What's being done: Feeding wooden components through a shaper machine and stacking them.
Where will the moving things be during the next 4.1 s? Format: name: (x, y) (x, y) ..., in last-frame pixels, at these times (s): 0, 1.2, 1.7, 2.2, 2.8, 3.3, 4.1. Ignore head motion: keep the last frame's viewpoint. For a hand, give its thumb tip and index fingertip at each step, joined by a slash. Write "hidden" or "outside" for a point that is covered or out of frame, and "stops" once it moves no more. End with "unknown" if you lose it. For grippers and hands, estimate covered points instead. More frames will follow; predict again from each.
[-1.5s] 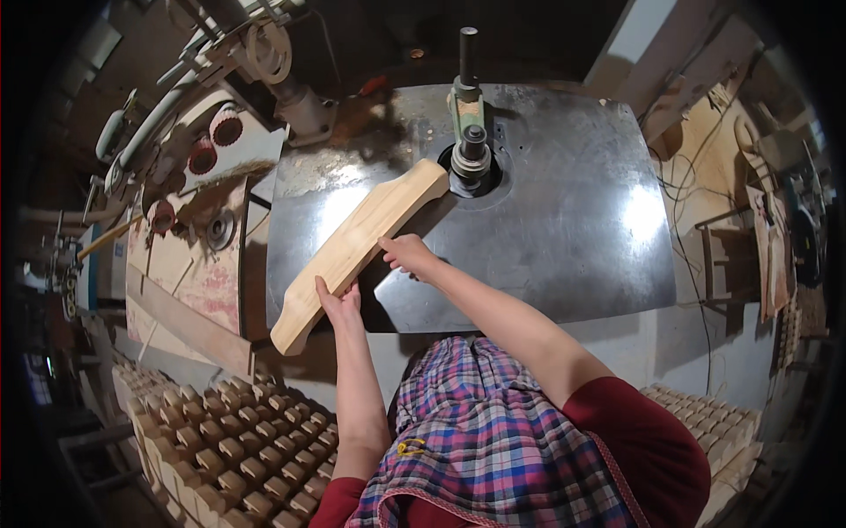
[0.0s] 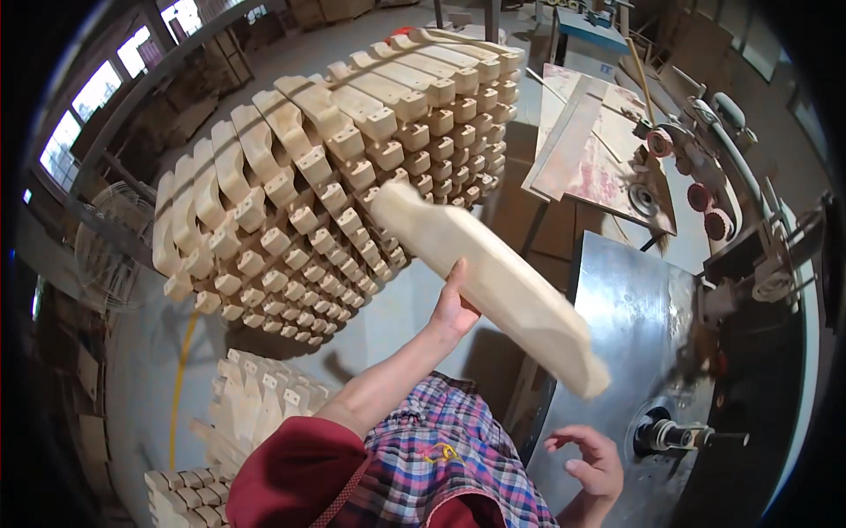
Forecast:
shaped pale wooden rail: (492, 281) (356, 81) (344, 99) (352, 100) hidden hidden hidden
left hand: (459, 266)/(477, 262) (300, 231)/(306, 224) (334, 237)/(339, 238) (342, 238)/(346, 235) (325, 342)/(323, 337) (337, 492)/(333, 487) outside
right hand: (559, 464)/(552, 435) (352, 63)/(355, 75) (336, 81)/(336, 90) (339, 78)/(342, 86) (292, 189)/(277, 185) (314, 478)/(310, 484) outside

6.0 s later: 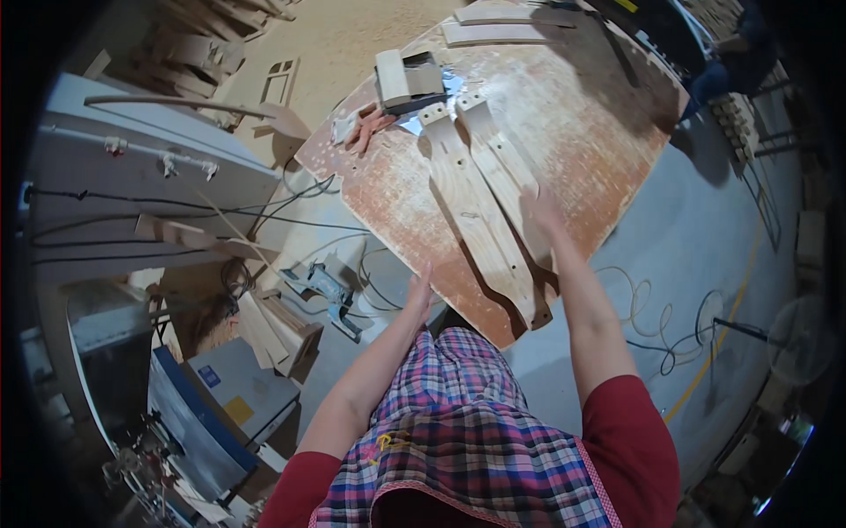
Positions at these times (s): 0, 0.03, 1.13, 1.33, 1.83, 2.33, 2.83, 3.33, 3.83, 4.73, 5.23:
shaped wooden rail with a round knot: (478, 222) (478, 222) (388, 308) (345, 333) (251, 467) outside outside (233, 520) (199, 489) (199, 449) (193, 440)
shaped wooden rail with straight grain: (518, 191) (515, 190) (453, 249) (450, 254) (329, 370) (220, 420) (191, 408) (174, 408) stops
left hand: (425, 265)/(431, 269) (423, 265)/(428, 270) (403, 311)/(405, 309) (371, 339)/(373, 333) (284, 461)/(277, 450) outside/(291, 527) outside (244, 510)/(244, 504) (215, 492)/(212, 481) (191, 448)/(196, 440) (189, 435)/(196, 431)
right hand: (533, 192)/(552, 184) (521, 195)/(542, 185) (467, 279)/(474, 236) (470, 277)/(467, 235) (374, 382)/(343, 348) (235, 424)/(215, 407) (202, 413)/(186, 399) (201, 460)/(195, 451) (210, 492)/(226, 489) (226, 463)/(205, 448) (216, 454)/(195, 441)

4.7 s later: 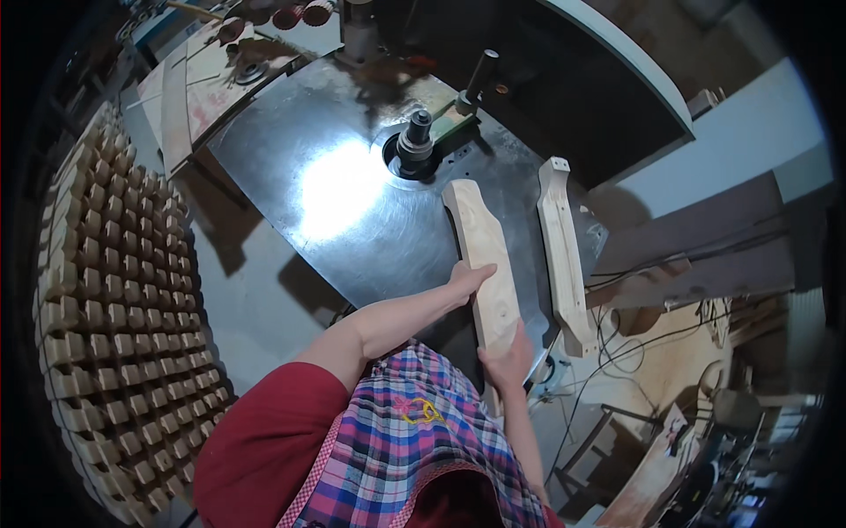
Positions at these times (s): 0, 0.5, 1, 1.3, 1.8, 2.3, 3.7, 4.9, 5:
shaped wooden rail with a round knot: (490, 280) (478, 242) (468, 244) (461, 246) (461, 240) (466, 242) (372, 223) (307, 154) (307, 152)
left hand: (498, 264)/(492, 266) (479, 229)/(470, 236) (471, 238)/(462, 242) (462, 241)/(451, 245) (460, 240)/(447, 249) (447, 236)/(441, 250) (312, 188)/(320, 193) (238, 153)/(246, 158) (237, 152)/(245, 157)
right hand: (482, 352)/(519, 319) (473, 310)/(505, 275) (472, 320)/(500, 283) (470, 323)/(494, 283) (481, 317)/(501, 275) (487, 308)/(501, 263) (390, 245)/(367, 254) (319, 151)/(313, 165) (320, 148)/(313, 162)

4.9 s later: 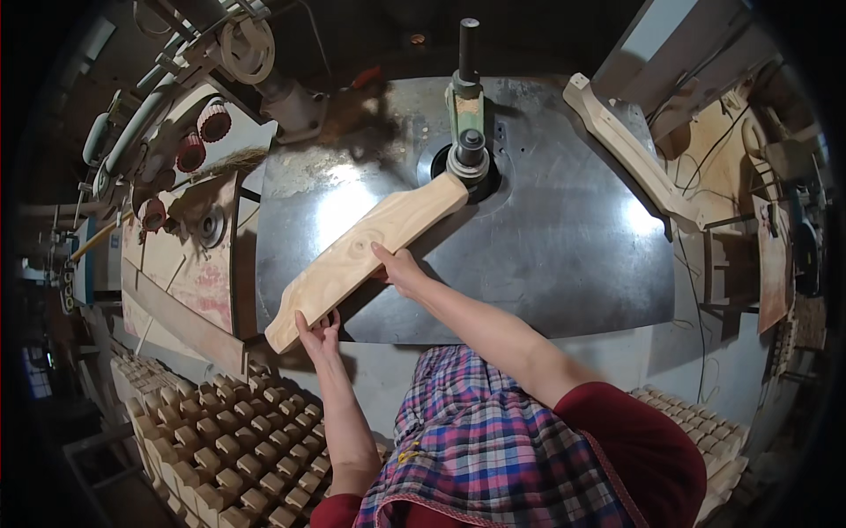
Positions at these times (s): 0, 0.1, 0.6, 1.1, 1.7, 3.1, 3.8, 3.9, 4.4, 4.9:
shaped wooden rail with a round knot: (362, 252) (361, 251) (353, 251) (378, 266) (449, 295) (533, 226) (461, 244) (439, 239) (359, 256) (345, 243)
left hand: (298, 311)/(306, 305) (295, 311)/(303, 305) (306, 320)/(313, 314) (358, 344)/(364, 335) (456, 325)/(446, 314) (482, 217)/(485, 225) (404, 252)/(409, 247) (387, 253)/(393, 249) (321, 281)/(329, 277) (313, 273)/(321, 265)
right hand: (378, 242)/(378, 256) (376, 239)/(376, 254) (371, 239)/(373, 251) (382, 282)/(382, 285) (461, 303)/(456, 303) (605, 267)/(595, 231) (503, 250)/(491, 275) (484, 239)/(472, 265) (406, 238)/(399, 254) (390, 220)/(388, 232)

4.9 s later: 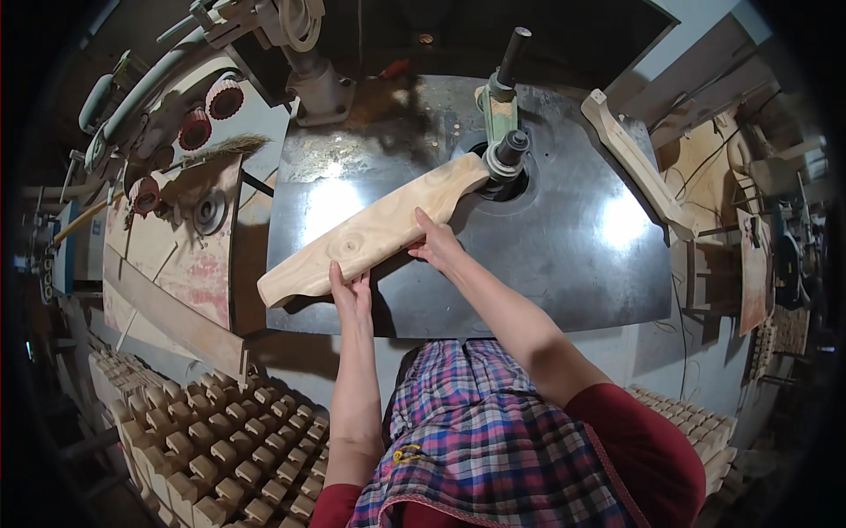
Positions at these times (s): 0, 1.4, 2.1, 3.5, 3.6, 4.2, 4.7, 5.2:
shaped wooden rail with a round knot: (373, 231) outside outside outside outside hidden hidden hidden
left hand: (333, 262)/(339, 254) (363, 481)/(321, 478) outside outside outside (301, 527)/(291, 510) (450, 457)/(442, 438) (537, 425)/(525, 413)
right hand: (418, 210)/(411, 224) outside outside outside outside (389, 472)/(386, 466) (519, 388)/(515, 384) (639, 206)/(647, 180)

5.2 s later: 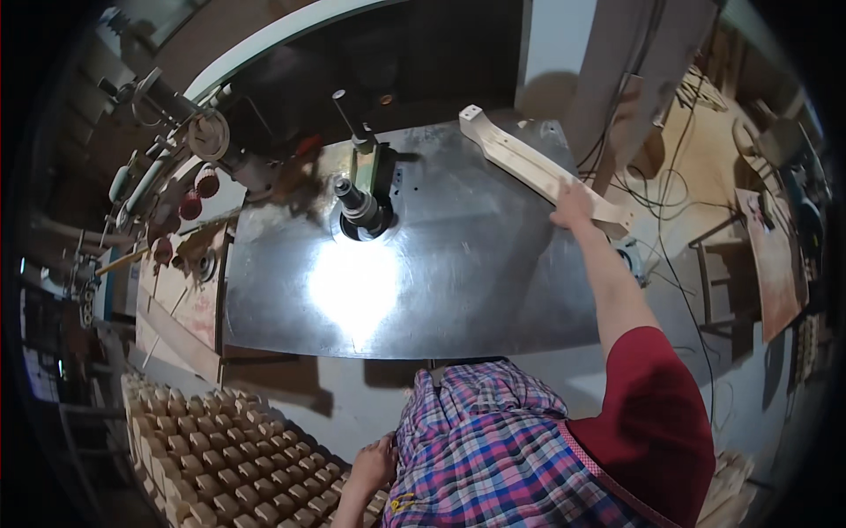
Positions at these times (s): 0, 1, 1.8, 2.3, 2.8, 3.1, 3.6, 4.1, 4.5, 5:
shaped wooden rail with straight grain: (542, 172) (500, 244) (466, 252) (463, 235) (438, 210) (426, 215) (372, 260) (304, 273) (281, 280) (277, 271)
left hand: (395, 450)/(390, 437) (470, 230)/(481, 241) (439, 228)/(449, 236) (450, 232)/(456, 241) (432, 212)/(451, 226) (415, 218)/(435, 233) (341, 273)/(360, 276) (286, 298)/(298, 297) (264, 306)/(278, 305) (261, 299)/(277, 299)
right hand: (556, 216)/(561, 183) (546, 266)/(530, 268) (531, 323)/(535, 269) (560, 285)/(542, 234) (542, 203)/(505, 174) (528, 210)/(492, 183) (431, 271)/(440, 282) (351, 255)/(357, 274) (327, 258)/(333, 273) (316, 242)/(321, 258)

